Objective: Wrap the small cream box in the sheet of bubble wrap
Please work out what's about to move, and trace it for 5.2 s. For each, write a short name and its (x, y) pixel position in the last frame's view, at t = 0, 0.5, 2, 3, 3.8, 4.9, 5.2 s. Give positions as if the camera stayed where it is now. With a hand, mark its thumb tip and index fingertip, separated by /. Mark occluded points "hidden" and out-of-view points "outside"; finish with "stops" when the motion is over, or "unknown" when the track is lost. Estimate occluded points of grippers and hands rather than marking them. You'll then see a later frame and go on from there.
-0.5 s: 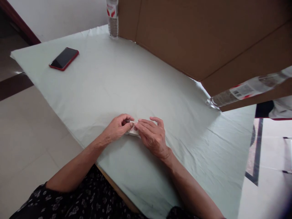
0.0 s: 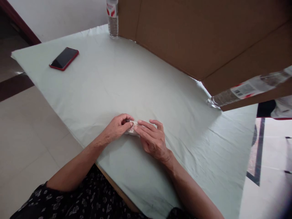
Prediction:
left hand: (134, 123)/(134, 122) (134, 123)/(134, 121) (133, 129)/(135, 112) (131, 126)/(133, 109) (127, 117)/(128, 109) (130, 122)/(132, 115) (130, 122)/(133, 116)
right hand: (143, 132)/(132, 129) (134, 139)/(139, 116) (137, 131)/(141, 115) (136, 131)/(139, 115) (135, 132)/(136, 116) (139, 131)/(138, 126) (136, 127)/(134, 127)

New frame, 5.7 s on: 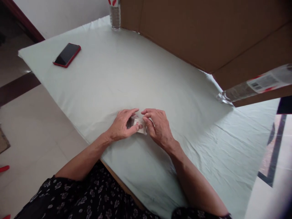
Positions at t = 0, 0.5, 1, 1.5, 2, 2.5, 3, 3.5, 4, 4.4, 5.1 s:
small cream box with red logo: (139, 125) (141, 128) (140, 133) (138, 130) (139, 128) (141, 120) (141, 120) (141, 120) (141, 120) (182, 129) (186, 130)
sheet of bubble wrap: (139, 123) (142, 125) (148, 124) (141, 119) (144, 117) (145, 109) (149, 106) (141, 118) (141, 121) stops
left hand: (140, 127)/(141, 111) (136, 134)/(145, 110) (140, 131)/(144, 123) (134, 122)/(138, 107) (138, 122)/(135, 106) (124, 108)/(123, 110) (145, 126)/(156, 119) (128, 122)/(126, 122) (132, 134)/(136, 113) (130, 136)/(134, 116) (130, 137)/(132, 111)
right hand: (144, 118)/(142, 120) (158, 106)/(155, 110) (167, 98)/(163, 102) (148, 113)/(149, 115) (157, 113)/(157, 117) (163, 110)/(163, 115) (149, 120)/(153, 107) (147, 156)/(146, 152) (140, 126)/(140, 111) (179, 131)/(186, 121) (139, 139)/(144, 114)

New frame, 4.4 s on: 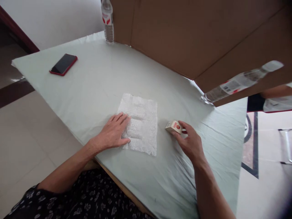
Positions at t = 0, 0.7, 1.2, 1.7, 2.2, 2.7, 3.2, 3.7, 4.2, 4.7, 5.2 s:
small cream box with red logo: (174, 128) (178, 128) (178, 128) (176, 129) (137, 121) stops
sheet of bubble wrap: (139, 124) (139, 124) (139, 124) (139, 124) (139, 124) (139, 124) (139, 124) (139, 124) (139, 124) (138, 119) (138, 112)
left hand: (128, 138)/(131, 119) (128, 139)/(129, 114) (130, 140)/(133, 127) (125, 132)/(130, 119) (126, 134)/(129, 116) (126, 135)/(129, 116) (126, 134)/(129, 116) (126, 134)/(129, 116) (118, 147)/(127, 139) (127, 132)/(129, 133) (133, 119)/(131, 122)
right hand: (172, 130)/(177, 121) (137, 140)/(140, 116) (137, 138)/(141, 115) (174, 132)/(178, 124) (139, 127)/(137, 116) (137, 127)/(136, 116) (138, 128)/(139, 112) (137, 127)/(137, 115) (137, 127)/(137, 114) (136, 127)/(137, 115) (143, 126)/(143, 115)

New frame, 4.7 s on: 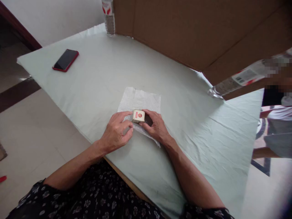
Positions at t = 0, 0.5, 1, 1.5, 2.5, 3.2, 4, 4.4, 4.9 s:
small cream box with red logo: (139, 116) (140, 116) (140, 120) (140, 122) (139, 122) hidden hidden hidden hidden
sheet of bubble wrap: (141, 114) (141, 107) (141, 110) (141, 111) (140, 112) (141, 111) (140, 110) (141, 110) (145, 109)
left hand: (130, 126)/(132, 128) (136, 114)/(133, 117) (135, 117)/(133, 119) (136, 117)/(134, 120) (135, 118)/(135, 118) (122, 117)/(125, 112) (126, 118)/(120, 112) (127, 118)/(119, 120) (133, 117)/(130, 117)
right hand: (139, 122)/(139, 110) (146, 120)/(146, 110) (144, 118)/(147, 121) (144, 118)/(147, 121) (145, 117)/(145, 118) (138, 126)/(133, 125) (138, 125)/(132, 121) stops

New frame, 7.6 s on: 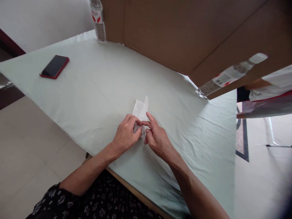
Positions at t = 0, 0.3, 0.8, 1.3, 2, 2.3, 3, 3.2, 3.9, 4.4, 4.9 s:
small cream box with red logo: hidden hidden hidden hidden hidden hidden (139, 133) (138, 132) (138, 129) (139, 125) (140, 124)
sheet of bubble wrap: (141, 116) (141, 116) (141, 116) (141, 116) (141, 118) (142, 123) (139, 133) (138, 132) (138, 125) (139, 122) (139, 122)
left hand: (138, 127)/(140, 125) (136, 127)/(139, 125) (136, 127)/(141, 128) (138, 127)/(143, 128) (135, 127)/(136, 124) (135, 126)/(135, 126) (131, 132)/(139, 127) (128, 134)/(139, 127) (137, 121)/(133, 124) (137, 123)/(135, 117) (137, 124)/(136, 119)
right hand: (147, 131)/(144, 112) (152, 118)/(151, 107) (151, 114)/(151, 109) (141, 109)/(144, 109) (143, 112)/(142, 113) (143, 121)/(141, 120) (143, 138)/(138, 131) (144, 137)/(137, 130) (139, 130)/(138, 117) (141, 124)/(143, 110) (139, 127)/(139, 113)

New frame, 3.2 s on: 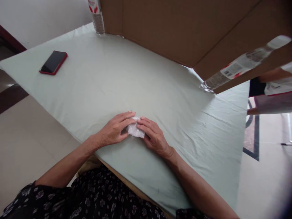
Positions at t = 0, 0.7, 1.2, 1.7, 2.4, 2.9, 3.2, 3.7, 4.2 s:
small cream box with red logo: (136, 128) (135, 125) (137, 121) stops
sheet of bubble wrap: (136, 128) (136, 121) (137, 118) stops
left hand: (126, 130)/(136, 123) (134, 116)/(131, 120) (134, 119)/(133, 113) (134, 120)/(133, 115) (135, 120)/(135, 113) (137, 120)/(134, 111) stops
right hand: (142, 133)/(134, 126) (136, 126)/(136, 112) (139, 119)/(142, 106) (136, 123)/(137, 109) (136, 122)/(134, 108) (142, 110)/(138, 108) (140, 111)/(140, 113) (142, 111)/(143, 114) (144, 112)/(145, 116)

